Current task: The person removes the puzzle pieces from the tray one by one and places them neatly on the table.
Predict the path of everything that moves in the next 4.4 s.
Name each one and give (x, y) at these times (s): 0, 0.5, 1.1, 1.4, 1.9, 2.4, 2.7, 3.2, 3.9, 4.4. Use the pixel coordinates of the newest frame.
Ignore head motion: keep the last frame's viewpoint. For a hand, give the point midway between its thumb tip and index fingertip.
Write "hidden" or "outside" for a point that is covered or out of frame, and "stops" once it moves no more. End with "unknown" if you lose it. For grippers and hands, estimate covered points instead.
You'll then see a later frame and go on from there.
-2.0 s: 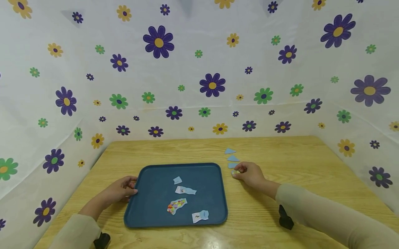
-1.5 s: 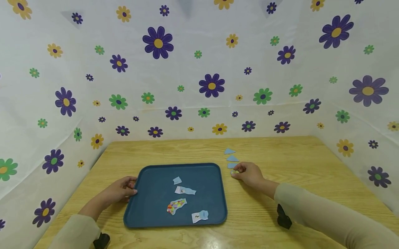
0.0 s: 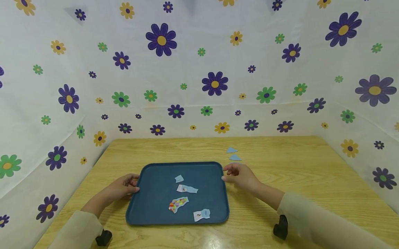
short white and blue puzzle piece: (201, 214) (201, 214) (201, 214) (201, 215) (201, 215) (202, 216) (202, 212) (206, 203) (215, 195) (231, 184)
right hand: (223, 173) (210, 190) (203, 207) (201, 210) (201, 212) (201, 212) (202, 209) (205, 201) (215, 192) (230, 183)

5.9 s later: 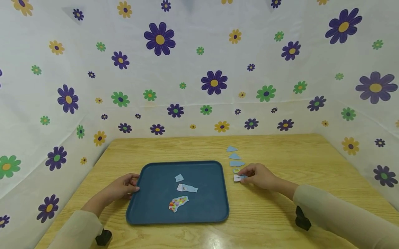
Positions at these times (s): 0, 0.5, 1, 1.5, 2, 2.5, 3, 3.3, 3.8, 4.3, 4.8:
right hand: (239, 176) (239, 177) (239, 177) (239, 177) (239, 176) (238, 174) (233, 170) (226, 170) (208, 175) (195, 180) (189, 186)

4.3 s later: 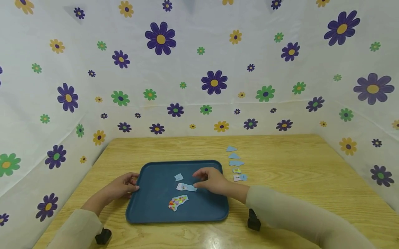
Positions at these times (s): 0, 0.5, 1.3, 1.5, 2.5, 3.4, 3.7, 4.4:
long white and blue puzzle piece: (186, 187) (187, 187) (186, 187) (186, 187) (190, 187) (197, 183) (203, 181) (222, 181)
right hand: (195, 179) (189, 185) (187, 186) (187, 186) (191, 184) (199, 181) (204, 179) (223, 179)

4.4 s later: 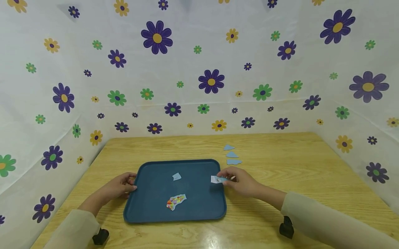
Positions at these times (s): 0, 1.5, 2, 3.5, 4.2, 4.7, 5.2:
long white and blue puzzle piece: (220, 180) (242, 185) stops
right hand: (221, 178) (242, 181) (242, 182) (241, 182) (240, 180) (227, 171) (203, 170)

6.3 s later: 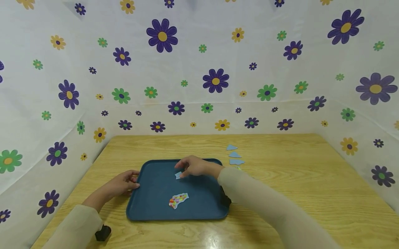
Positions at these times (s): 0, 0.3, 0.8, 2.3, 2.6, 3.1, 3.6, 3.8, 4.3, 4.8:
small light blue puzzle piece: (179, 176) (179, 176) (179, 176) (182, 176) (185, 177) (195, 179) (212, 181) (220, 183) (236, 187) (245, 192)
right hand: (179, 171) (178, 175) (178, 176) (181, 175) (185, 176) (195, 179) (211, 179) (218, 181) (233, 185) (242, 189)

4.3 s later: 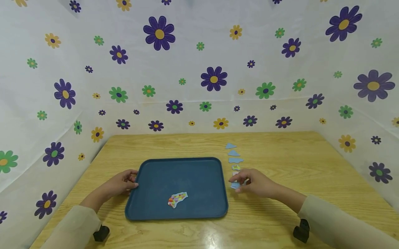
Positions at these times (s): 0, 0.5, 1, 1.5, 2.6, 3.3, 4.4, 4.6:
small light blue puzzle piece: (235, 185) (244, 190) (246, 193) (244, 195) (244, 195) (244, 195) hidden hidden
right hand: (232, 184) (241, 188) (242, 191) (240, 193) (240, 193) (240, 192) (211, 186) (203, 186)

